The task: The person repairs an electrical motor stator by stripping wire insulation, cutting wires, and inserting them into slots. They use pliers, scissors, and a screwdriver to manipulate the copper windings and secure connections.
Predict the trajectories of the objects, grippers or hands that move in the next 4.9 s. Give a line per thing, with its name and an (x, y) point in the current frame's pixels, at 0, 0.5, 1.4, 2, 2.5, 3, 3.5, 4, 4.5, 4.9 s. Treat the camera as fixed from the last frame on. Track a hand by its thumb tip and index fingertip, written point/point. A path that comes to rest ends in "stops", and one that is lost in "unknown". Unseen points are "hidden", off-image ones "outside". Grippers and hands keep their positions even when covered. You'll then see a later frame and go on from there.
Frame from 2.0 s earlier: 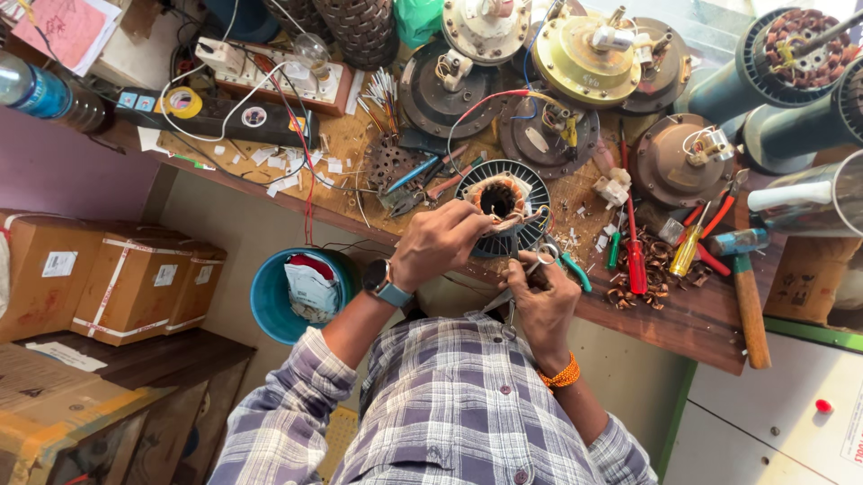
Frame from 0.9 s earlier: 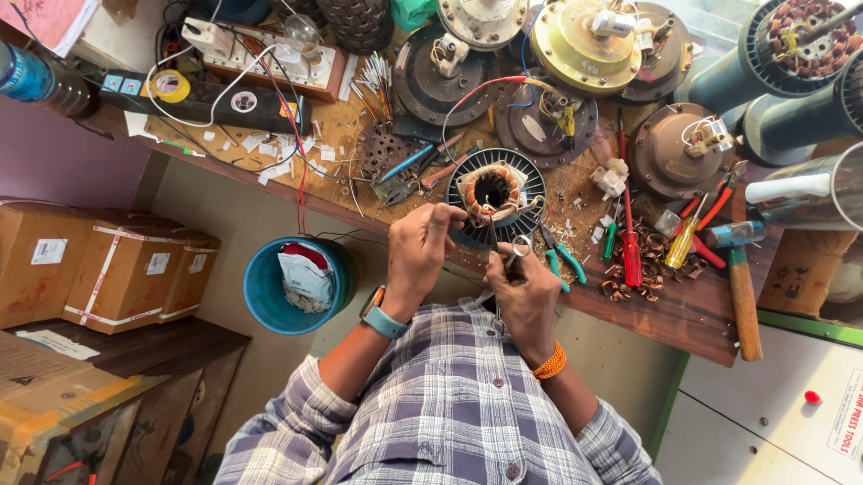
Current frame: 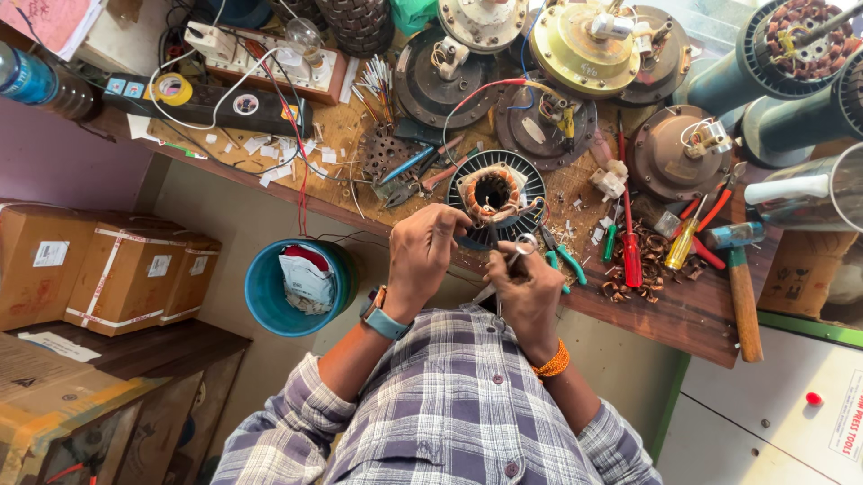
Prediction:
steel scissors: (503, 249) (507, 240) (605, 300) (623, 301) (616, 278) (612, 261) (606, 238) stops
short pale insulated wire: (477, 222) (496, 219) (491, 221) (474, 214) (467, 222) (456, 222) (521, 249) (593, 279) (584, 280) (534, 291)
left hand: (450, 210)/(466, 226) (491, 216)/(487, 228) (481, 240)/(482, 216) (462, 209)/(462, 212) (458, 214)/(460, 217) (448, 215)/(449, 217) (462, 241)/(462, 247) (583, 295)/(585, 267) (569, 283)/(567, 281) (541, 264)/(554, 265)
right hand: (494, 255)/(498, 243) (492, 248)/(498, 238) (631, 280)/(625, 277) (639, 289)/(628, 287) (604, 272)/(608, 259) (557, 238)/(558, 225) (559, 219)/(563, 208) (617, 282)/(611, 280) (611, 273)/(596, 275) (649, 283)/(626, 284)

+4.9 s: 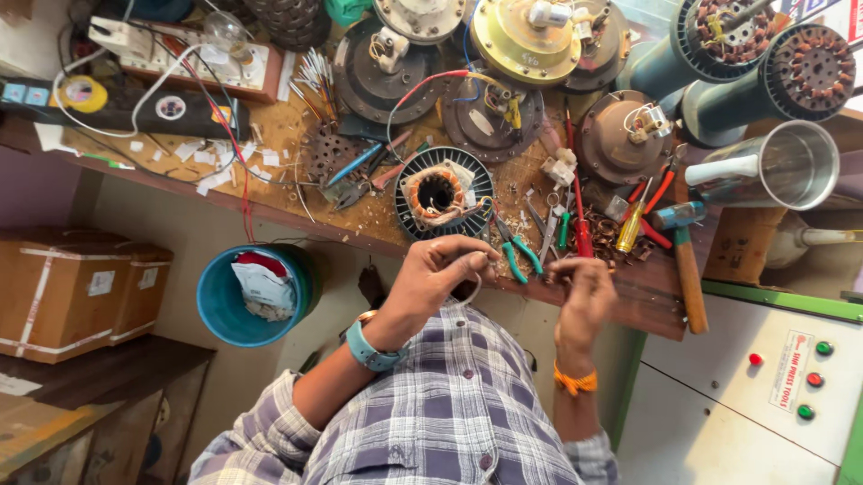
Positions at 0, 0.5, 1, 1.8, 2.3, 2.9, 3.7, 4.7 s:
green-handled pliers: (512, 247) (512, 247) (545, 243) (485, 287) (498, 368) (505, 283) (472, 303) (446, 291)
short pale insulated wire: (475, 286) (449, 277) (432, 277) (474, 264) (441, 224) (423, 279) (482, 255) (452, 248)
left hand: (479, 258)/(493, 257) (454, 254)/(466, 252) (444, 243)/(451, 240) (467, 257)/(471, 238) (425, 219)/(427, 226) (411, 246)/(388, 175) (482, 263)/(478, 206) (444, 252)/(442, 243)
right hand: (588, 263)/(567, 266) (504, 265)/(525, 230) (531, 257)/(529, 228) (474, 277)/(478, 256) (514, 376)/(495, 370) (510, 284)/(517, 234) (480, 280)/(481, 240) (459, 282)/(460, 235)

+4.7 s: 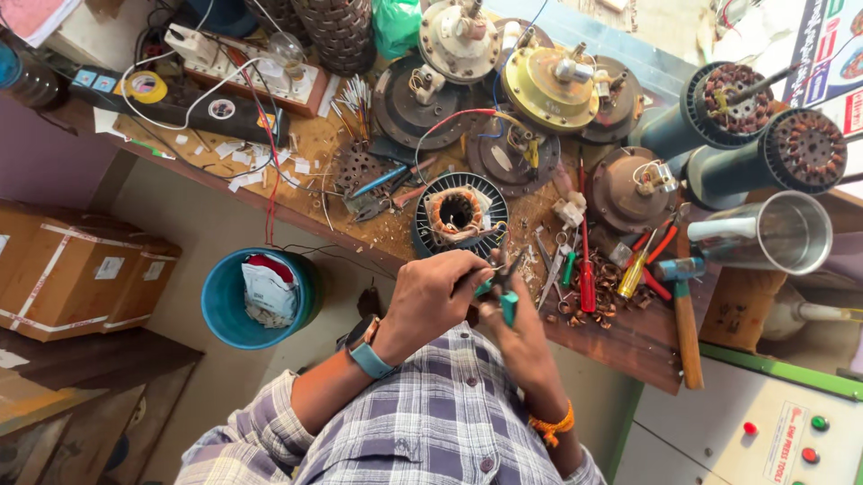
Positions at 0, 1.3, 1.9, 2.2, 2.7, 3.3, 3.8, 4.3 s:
green-handled pliers: (503, 290) (589, 274) (637, 372) (670, 375) (509, 290) (532, 307) (510, 285) (506, 291)
short pale insulated wire: (494, 269) hidden (399, 242) (408, 245) hidden hidden (478, 280) (500, 266)
left hand: (486, 272)/(485, 265) (432, 262)/(447, 254) (387, 197)/(399, 204) (398, 191)/(413, 201) (502, 217)/(510, 230) (465, 193)/(476, 203) (483, 254)/(484, 245) (499, 270)/(494, 261)
right hand: (486, 309)/(493, 267) (592, 300)/(605, 277) (684, 372)/(667, 358) (670, 387)/(648, 355) (520, 264)/(503, 258) (524, 329)/(514, 279) (500, 319)/(508, 263) (492, 316)/(503, 270)

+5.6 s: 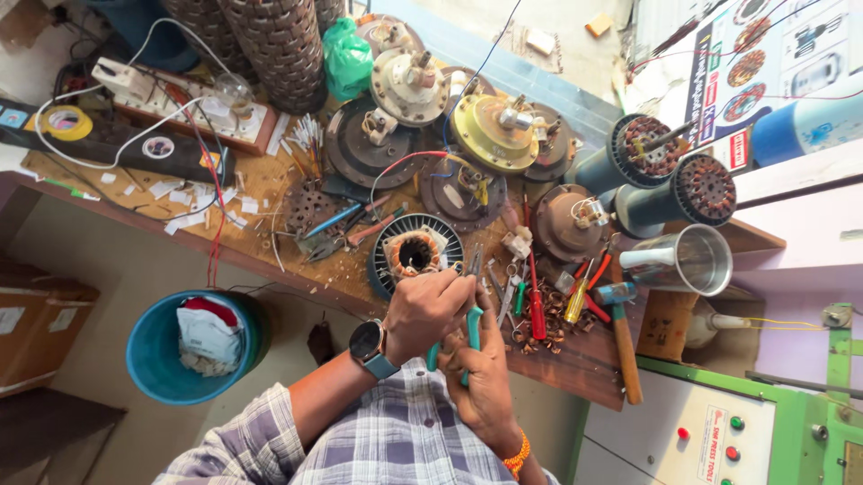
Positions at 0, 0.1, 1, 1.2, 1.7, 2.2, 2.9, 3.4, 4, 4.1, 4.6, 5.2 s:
green-handled pliers: (469, 313) (472, 316) (501, 294) (491, 288) (483, 286) (522, 296) (443, 320) (440, 325) (523, 330) (511, 328) (476, 304) (425, 323)
short pale insulated wire: hidden hidden hidden (456, 271) (447, 292) (417, 306) hidden hidden (370, 282) (375, 286) (327, 289) (333, 319)
left hand: (472, 291)/(460, 295) (477, 291)/(457, 299) (478, 279)/(454, 283) (441, 280)/(453, 248) (437, 295)/(444, 277) (410, 281)/(421, 265) (424, 322)/(430, 306) (433, 312)/(435, 309) (359, 270)/(367, 250) (368, 278)/(380, 267) (315, 286)/(323, 277) (328, 307)/(330, 302)
right hand: (449, 347)/(471, 289) (451, 360)/(470, 290) (449, 332)/(451, 294) (454, 332)/(458, 279) (445, 314)/(446, 287) (505, 306)/(501, 285) (447, 351)/(447, 309) (435, 348)/(434, 308) (515, 333)/(531, 317) (504, 332)/(521, 317) (490, 298)/(499, 284) (392, 285)/(396, 276)

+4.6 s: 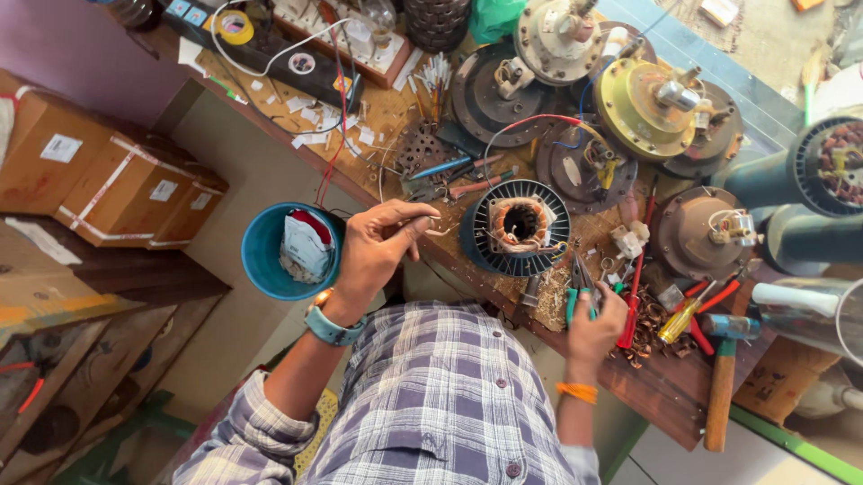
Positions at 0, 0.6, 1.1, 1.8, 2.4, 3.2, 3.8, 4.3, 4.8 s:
green-handled pliers: (583, 291) (556, 293) stops
short pale insulated wire: (436, 229) (432, 260) (534, 252) (540, 256) stops
left hand: (426, 222)/(434, 216) (431, 247)/(433, 242) (516, 247)/(521, 237) (512, 247)/(522, 233) (526, 254)/(528, 241) (533, 264)/(534, 256) (532, 262)/(533, 250) stops
right hand: (587, 288)/(602, 277) (499, 244)/(506, 236) (541, 260)/(545, 254) (544, 259)/(548, 255) (544, 264)/(548, 261) (544, 264)/(548, 262) (543, 264)/(544, 264) (543, 264)/(546, 263) (539, 267)/(554, 252)

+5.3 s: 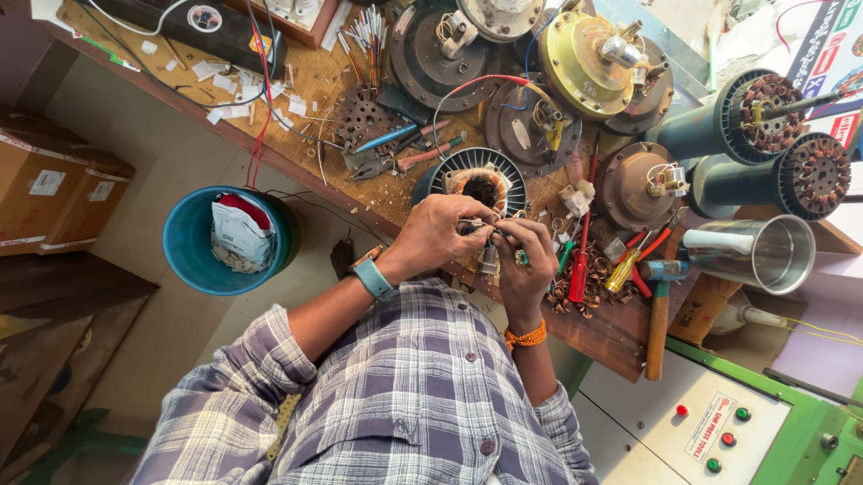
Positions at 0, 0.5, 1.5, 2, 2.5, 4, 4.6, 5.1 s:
right hand: (492, 233)/(501, 221) (514, 227)/(496, 225) (499, 227)/(491, 227) (492, 234)/(506, 219) (507, 225)/(494, 235) stops

